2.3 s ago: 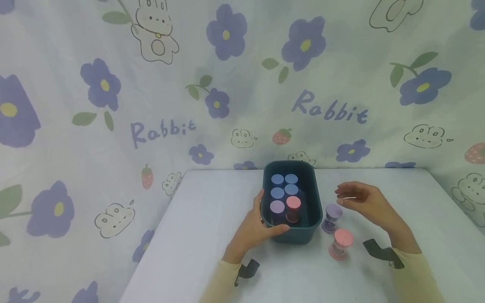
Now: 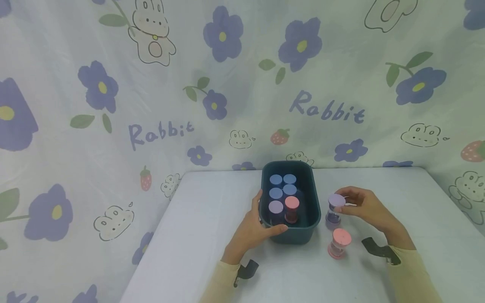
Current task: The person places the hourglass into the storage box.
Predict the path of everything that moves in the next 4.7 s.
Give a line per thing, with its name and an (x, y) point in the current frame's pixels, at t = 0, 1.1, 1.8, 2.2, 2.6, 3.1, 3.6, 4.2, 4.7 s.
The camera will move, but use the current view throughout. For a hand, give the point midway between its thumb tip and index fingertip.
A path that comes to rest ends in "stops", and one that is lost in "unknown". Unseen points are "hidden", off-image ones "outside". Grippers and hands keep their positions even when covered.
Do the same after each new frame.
purple hourglass: (334, 211) (340, 197) (329, 197) (314, 201) (303, 205) (293, 213) (289, 214) (285, 217) (284, 220)
right hand: (329, 203) (336, 187) (327, 187) (312, 192) (299, 199) (285, 210) (280, 212) (279, 218) (277, 221)

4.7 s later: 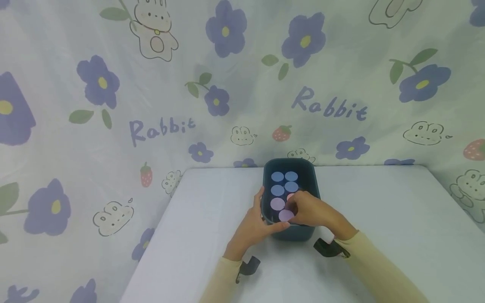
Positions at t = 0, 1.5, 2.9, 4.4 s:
pink hourglass: (340, 242) (340, 242) (340, 242) (338, 211)
right hand: (279, 219) (312, 202) (335, 237) (331, 202)

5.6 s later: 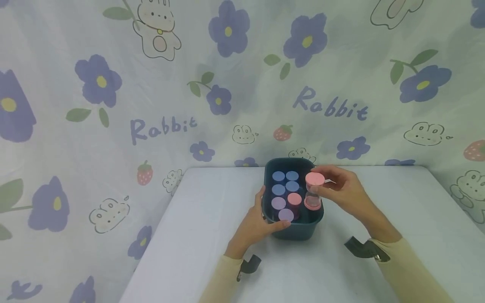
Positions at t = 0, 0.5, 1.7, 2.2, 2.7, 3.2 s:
pink hourglass: (314, 191) (306, 197) (300, 209) (300, 211) stops
right hand: (306, 180) (296, 190) (289, 208) (290, 210) (290, 214) (290, 215)

